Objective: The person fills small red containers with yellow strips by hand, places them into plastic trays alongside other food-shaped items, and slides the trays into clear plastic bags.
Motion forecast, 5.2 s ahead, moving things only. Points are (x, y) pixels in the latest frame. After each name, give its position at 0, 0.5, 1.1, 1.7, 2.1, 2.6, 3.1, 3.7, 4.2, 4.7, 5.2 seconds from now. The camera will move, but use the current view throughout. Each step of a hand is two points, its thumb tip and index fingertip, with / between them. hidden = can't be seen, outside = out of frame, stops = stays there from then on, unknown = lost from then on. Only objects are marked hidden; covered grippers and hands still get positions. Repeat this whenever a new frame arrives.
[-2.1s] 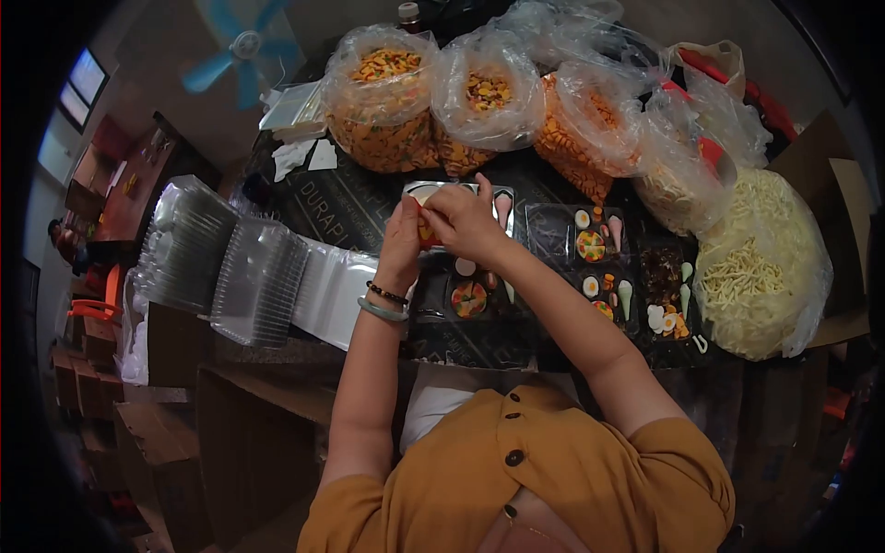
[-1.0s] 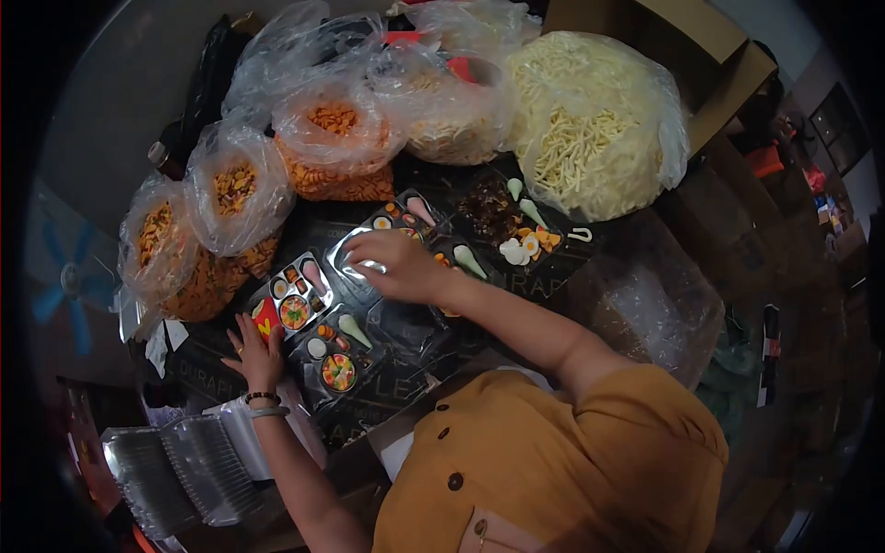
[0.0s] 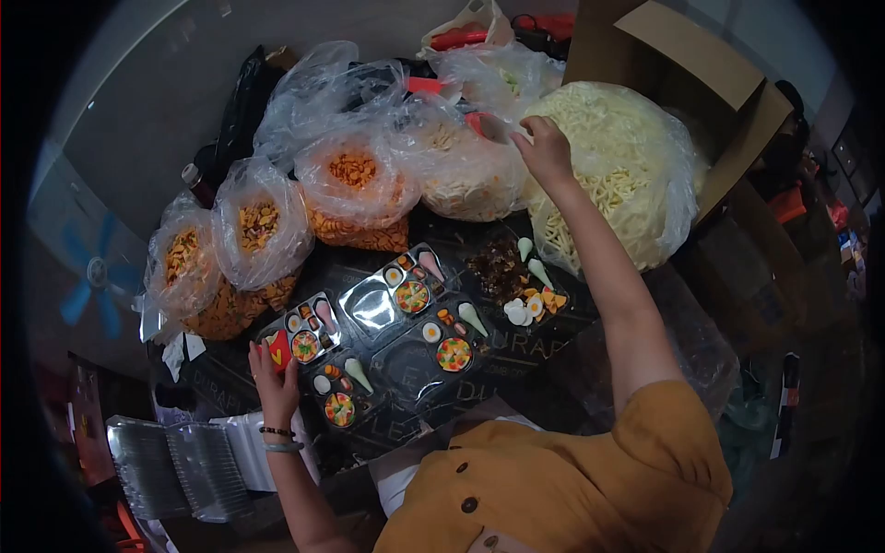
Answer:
red fry container with yellow W: hidden (480, 124) (489, 126) (478, 252) (456, 264) (481, 279) (496, 288) (544, 259) (562, 241) (560, 231) (557, 238)
red fry container with yellow W: hidden hidden hidden (497, 242) (462, 247) (453, 240) stops
bunch of pale yellow strips: hidden hidden hidden hidden hidden hidden hidden hidden (593, 181) (571, 207) (566, 221)
left hand: (291, 362)/(262, 340) (389, 360)/(363, 323) (483, 326)/(466, 285) (460, 245)/(463, 229) (446, 286)/(443, 264) (480, 309)/(473, 283) (470, 284)/(480, 274) (517, 244)/(527, 242) (542, 224)/(548, 222) (537, 217)/(546, 217) (535, 225)/(542, 226)
right hand: (515, 133)/(522, 127) (509, 127)/(511, 127) (517, 129)/(519, 125) (518, 229)/(521, 231) (488, 250)/(481, 248) (505, 270)/(498, 268) (569, 220)/(576, 206) (585, 199)/(589, 193) (591, 191)/(595, 178) (575, 225)/(576, 223) (567, 217)/(569, 205)

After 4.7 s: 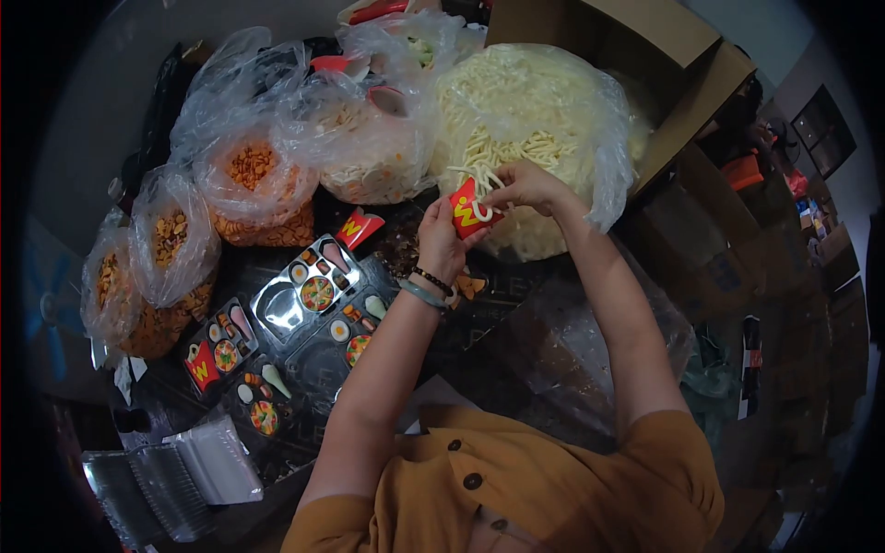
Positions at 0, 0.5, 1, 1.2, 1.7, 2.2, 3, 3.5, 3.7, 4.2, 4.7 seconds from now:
red fry container with yellow W: (472, 209) (471, 216) (471, 215) (474, 217) (476, 214) (475, 212) (438, 222) (413, 268) (389, 285) (346, 335) (316, 358)
bunch of pale yellow strips: (483, 181) (481, 196) (489, 209) (488, 206) (487, 198) (480, 193) (457, 216) (421, 251) (396, 265) (359, 327) hidden
left hand: (443, 195)/(455, 194) (444, 203)/(453, 203) (456, 206)/(460, 203) (459, 207)/(464, 202) (455, 200)/(460, 197) (452, 195)/(455, 196) (423, 207)/(427, 208) (385, 255)/(393, 250) (362, 271)/(380, 260) (322, 322)/(333, 314) (298, 350)/(303, 343)
right hand: (488, 202)/(489, 199) (481, 192)/(484, 179) (500, 231)/(509, 213) (497, 207)/(504, 198) (487, 206)/(488, 202) (475, 191)/(474, 179) (454, 234)/(468, 172) (416, 244)/(409, 219) (398, 258)/(384, 246) (353, 331)/(341, 308) (329, 359)/(331, 354)

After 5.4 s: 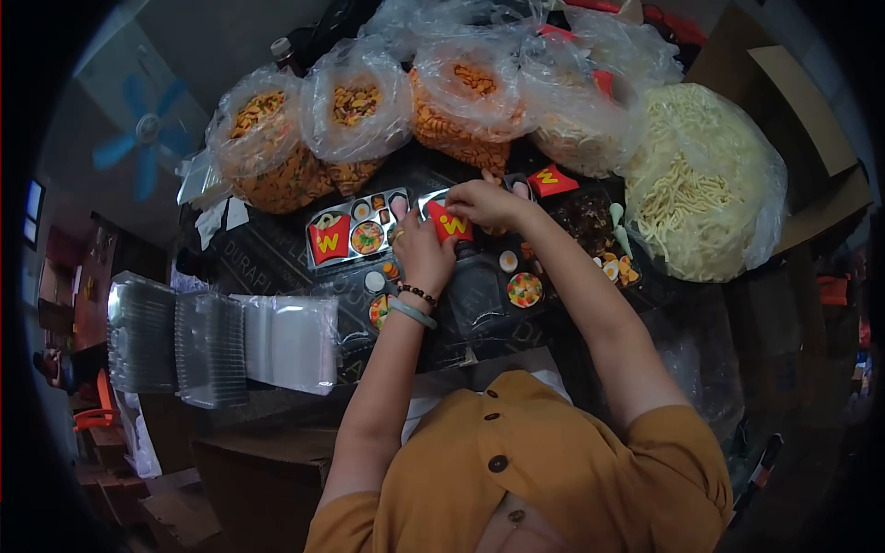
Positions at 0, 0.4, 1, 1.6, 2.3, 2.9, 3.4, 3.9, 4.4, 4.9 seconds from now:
red fry container with yellow W: (552, 180) (559, 180) (530, 215) (581, 236) (631, 230) (641, 220) (645, 216) (644, 217) (643, 219) (631, 215)
bunch of pale yellow strips: hidden hidden hidden hidden hidden (688, 186) (679, 196) (668, 208) (660, 214) (650, 201)
left hand: (450, 241)/(432, 222) (455, 232)/(442, 203) (538, 215)/(526, 196) (583, 228)/(582, 210) (628, 210)/(632, 211) (639, 202)/(639, 203) (646, 196)/(642, 197) (648, 195)/(646, 194) (651, 196)/(645, 197) (636, 188)/(637, 192)
right hand: (450, 209)/(450, 208) (500, 185)/(502, 178) (559, 219)/(555, 211) (676, 198)/(680, 187) (663, 203)/(678, 194) (681, 182)/(682, 181) (660, 214)/(662, 214) (671, 198)/(667, 197) (661, 215)/(653, 210) (690, 193)/(691, 182)

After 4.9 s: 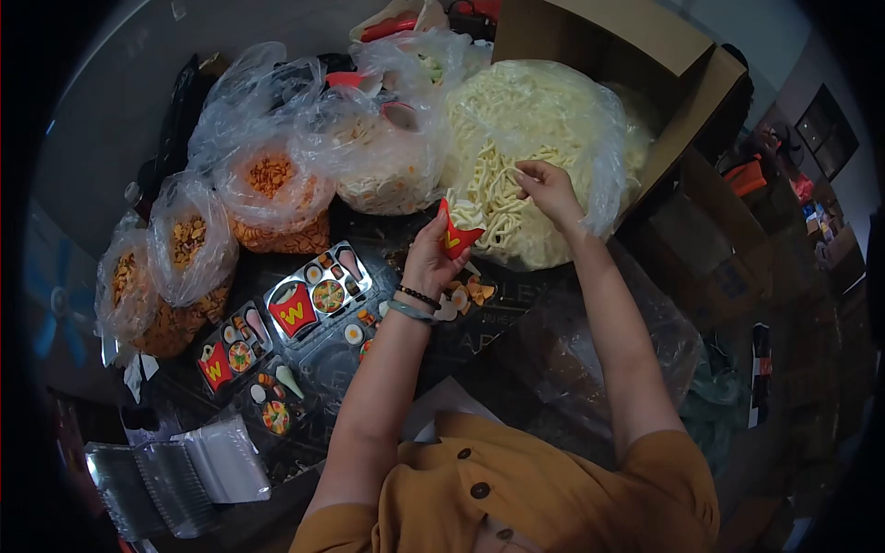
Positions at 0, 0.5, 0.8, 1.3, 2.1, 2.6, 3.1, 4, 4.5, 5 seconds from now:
red fry container with yellow W: (458, 235) (444, 256) (395, 303) (315, 397) (329, 380) (336, 370) (310, 381) stops
bunch of pale yellow strips: (466, 214) (461, 231) (412, 278) (310, 366) (317, 359) (320, 355) (306, 362) stops
left hand: (442, 211)/(452, 211) (446, 245)/(440, 242) (396, 292)/(394, 286) (326, 400)/(312, 380) (356, 396)/(303, 379) (355, 389)/(319, 361) (286, 427)/(254, 416) (291, 427)/(254, 417) (291, 427)/(256, 416) (255, 409)/(225, 394)
right hand: (511, 182)/(512, 169) (459, 258)/(461, 252) (412, 308)/(410, 307) (321, 395)/(328, 388) (318, 377)/(322, 374) (324, 346)/(318, 340) (248, 400)/(247, 392) (249, 395)/(246, 386) (260, 402)/(256, 395) (308, 396)/(297, 383)

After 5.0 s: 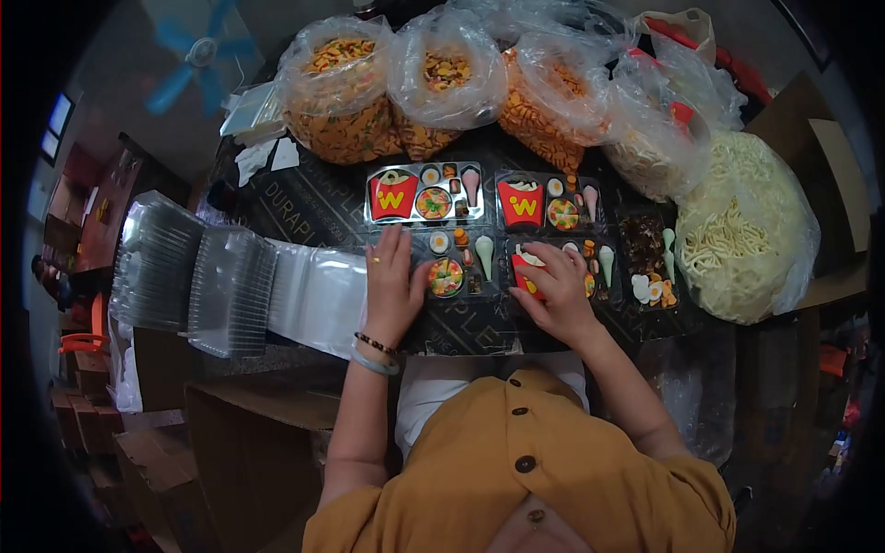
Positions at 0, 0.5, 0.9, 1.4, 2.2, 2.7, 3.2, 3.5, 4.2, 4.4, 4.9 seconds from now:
red fry container with yellow W: (393, 196) (394, 196) (382, 192) (415, 200) (469, 244) (479, 224) (506, 248) (504, 239) (531, 244) (548, 242) (592, 248)
left hand: (430, 267)/(407, 233) (404, 206)/(374, 192) (391, 198)/(358, 175) (422, 206)/(416, 180) (476, 234)/(473, 199) (513, 234)/(505, 202) (532, 267)/(534, 219) (536, 255)/(533, 211) (561, 264)/(565, 209) (573, 267)/(580, 203) (588, 230)/(597, 188)
right hand: (522, 290)/(524, 272) (423, 207)/(424, 195) (393, 193)/(397, 180) (416, 178)/(414, 134) (473, 227)/(464, 222) (492, 229)/(493, 223) (536, 221)/(537, 200) (538, 244)/(536, 234) (556, 263)/(557, 254) (569, 262)/(578, 245) (614, 244)/(609, 227)

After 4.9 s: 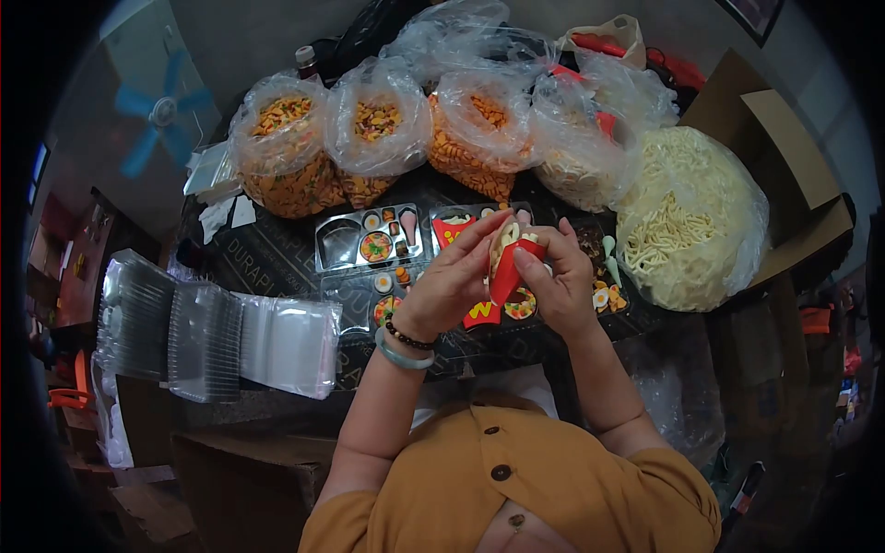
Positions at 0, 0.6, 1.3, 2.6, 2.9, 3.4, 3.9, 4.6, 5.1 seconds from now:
red fry container with yellow W: (507, 267) (502, 260) (508, 266) (429, 266) (394, 264) (360, 261) (329, 236) stops
left hand: (492, 251)/(505, 212) (507, 253)/(488, 217) (505, 251)/(506, 222) (419, 254)/(433, 243) (383, 257)/(396, 242) (356, 258)/(362, 246) (316, 229)/(325, 222) (327, 230)/(325, 224) (317, 229)/(320, 223)
right hand: (519, 259)/(516, 245) (524, 242)/(518, 242) (526, 240)/(521, 245) (457, 269)/(457, 252) (420, 266)/(420, 249) (392, 259)/(393, 253) (342, 228)/(351, 226) (333, 229)/(336, 226) (321, 227)/(329, 223)

